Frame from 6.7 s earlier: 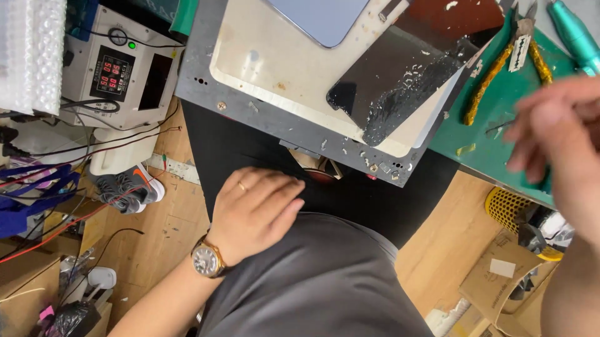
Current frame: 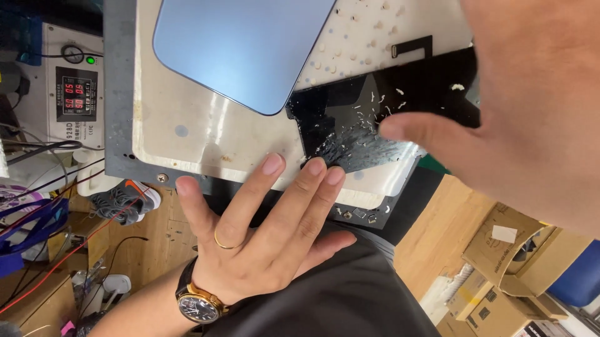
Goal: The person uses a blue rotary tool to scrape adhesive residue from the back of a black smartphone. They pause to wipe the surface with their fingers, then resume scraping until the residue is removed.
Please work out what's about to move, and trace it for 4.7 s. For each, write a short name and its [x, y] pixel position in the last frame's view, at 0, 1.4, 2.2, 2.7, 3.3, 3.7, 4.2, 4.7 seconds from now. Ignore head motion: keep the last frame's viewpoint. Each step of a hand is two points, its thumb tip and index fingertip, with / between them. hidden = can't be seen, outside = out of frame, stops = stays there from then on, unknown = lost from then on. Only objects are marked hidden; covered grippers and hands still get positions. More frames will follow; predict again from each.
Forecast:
black smartphone screen: [394, 110] [410, 167] [385, 193] [338, 185] [451, 144] [393, 124] [386, 135] [386, 135]
left hand: [359, 240]/[337, 171] [230, 207]/[180, 173] [358, 251]/[347, 258] [343, 263]/[318, 206] [187, 317]/[205, 319] [168, 289]/[159, 245] outside/[133, 329] [277, 230]/[272, 203]
right hand: [376, 116]/outside [481, 224]/[449, 206] [365, 307]/[342, 311] [489, 295]/[457, 244] [525, 104]/[532, 117] [436, 64]/[480, 19] [487, 244]/[471, 251] [453, 223]/[450, 216]

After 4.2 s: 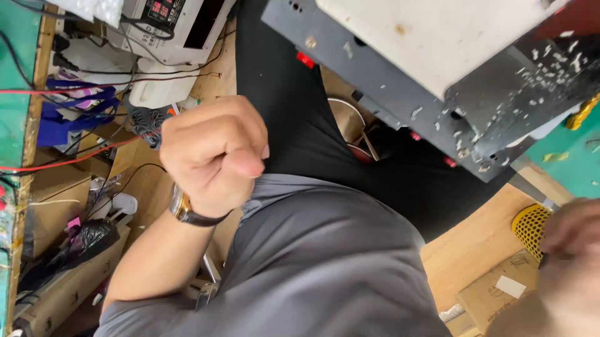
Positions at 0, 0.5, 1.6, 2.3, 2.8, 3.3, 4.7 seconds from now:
left hand: [257, 158]/[242, 170] [336, 174]/[337, 148] [516, 137]/[523, 87] [543, 120]/[513, 95] [543, 120]/[509, 98] [549, 116]/[511, 97] [493, 108]/[479, 147]
right hand: [599, 231]/[561, 243] [513, 229]/[510, 223] [596, 247]/outside [546, 235]/[577, 238] [549, 237]/[581, 240] [552, 235]/[586, 238] [550, 273]/[599, 254]

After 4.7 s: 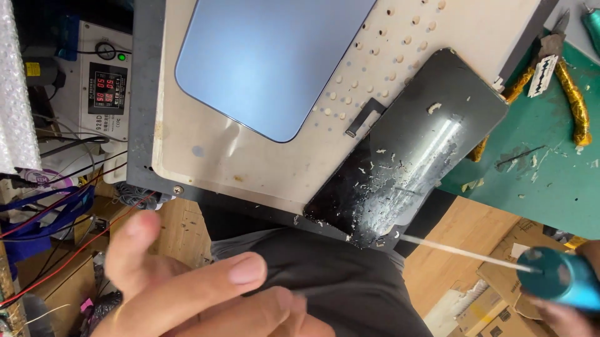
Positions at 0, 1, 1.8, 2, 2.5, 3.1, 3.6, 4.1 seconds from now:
blue rotary tool: [564, 279] [546, 237] [530, 236] [534, 234] [534, 228] [538, 224] [518, 284] [537, 230]
left hand: [274, 306]/[307, 302] [376, 292]/[362, 215] [388, 291]/[360, 218] [389, 289]/[358, 218] [391, 284]/[356, 218] [389, 289]/[355, 221] [288, 293]/[336, 272] [335, 303]/[332, 226]
right hand: [510, 284]/[551, 256] [503, 257]/[545, 221] [496, 263]/[530, 213] [499, 259]/[535, 208] [500, 254]/[537, 203] [504, 251]/[540, 198] [494, 310]/[522, 246] [507, 254]/[541, 213]

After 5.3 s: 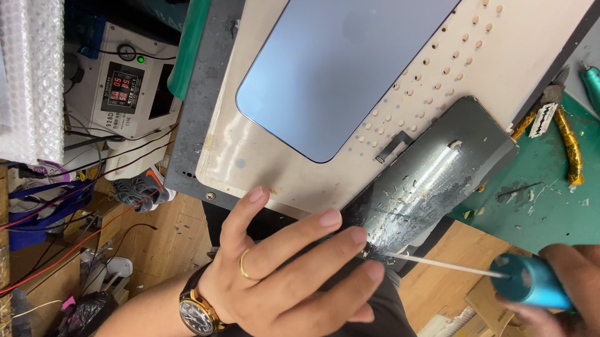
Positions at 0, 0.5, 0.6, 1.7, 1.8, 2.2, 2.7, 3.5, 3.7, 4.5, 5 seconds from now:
blue rotary tool: [532, 282] [536, 256] [535, 255] [534, 257] [528, 260] [534, 254] [540, 253] [537, 253] [541, 251] [533, 274] [543, 261]
left hand: [370, 319]/[374, 265] outside/[368, 255] [388, 325]/[372, 248] [389, 303]/[371, 241] [388, 304]/[371, 242] [388, 300]/[369, 241] [389, 299]/[370, 242] [386, 298]/[370, 242] [388, 298]/[371, 243] [412, 310]/[408, 236] [410, 302]/[394, 235]
right hand: [498, 287]/[541, 264] [505, 279]/[543, 238] [505, 277]/[544, 237] [506, 282]/[536, 239] [501, 284]/[535, 238] [505, 280]/[539, 233] [511, 281]/[542, 235] [509, 279]/[540, 235] [512, 281]/[541, 238] [505, 298]/[537, 255] [509, 282]/[551, 256]

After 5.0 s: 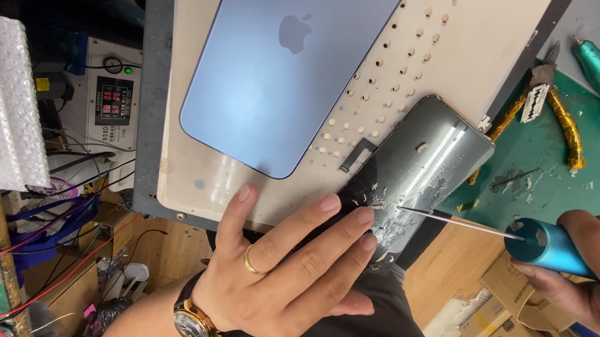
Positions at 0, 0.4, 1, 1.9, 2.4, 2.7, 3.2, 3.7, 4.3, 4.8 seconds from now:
blue rotary tool: [547, 247] [553, 242] [543, 251] [551, 242] [561, 274] [565, 285] [548, 261] [555, 258] [553, 263] [558, 261]
left hand: [376, 315]/[364, 241] [367, 309]/[356, 245] [362, 316]/[356, 251] [359, 305]/[345, 251] [368, 315]/[376, 270] [281, 265]/[339, 269] [381, 320]/[367, 241] [383, 317]/[369, 243] stops
right hand: [512, 270]/[556, 241] [564, 236]/[542, 228] [514, 278]/[552, 239] [511, 259]/[558, 238] unknown

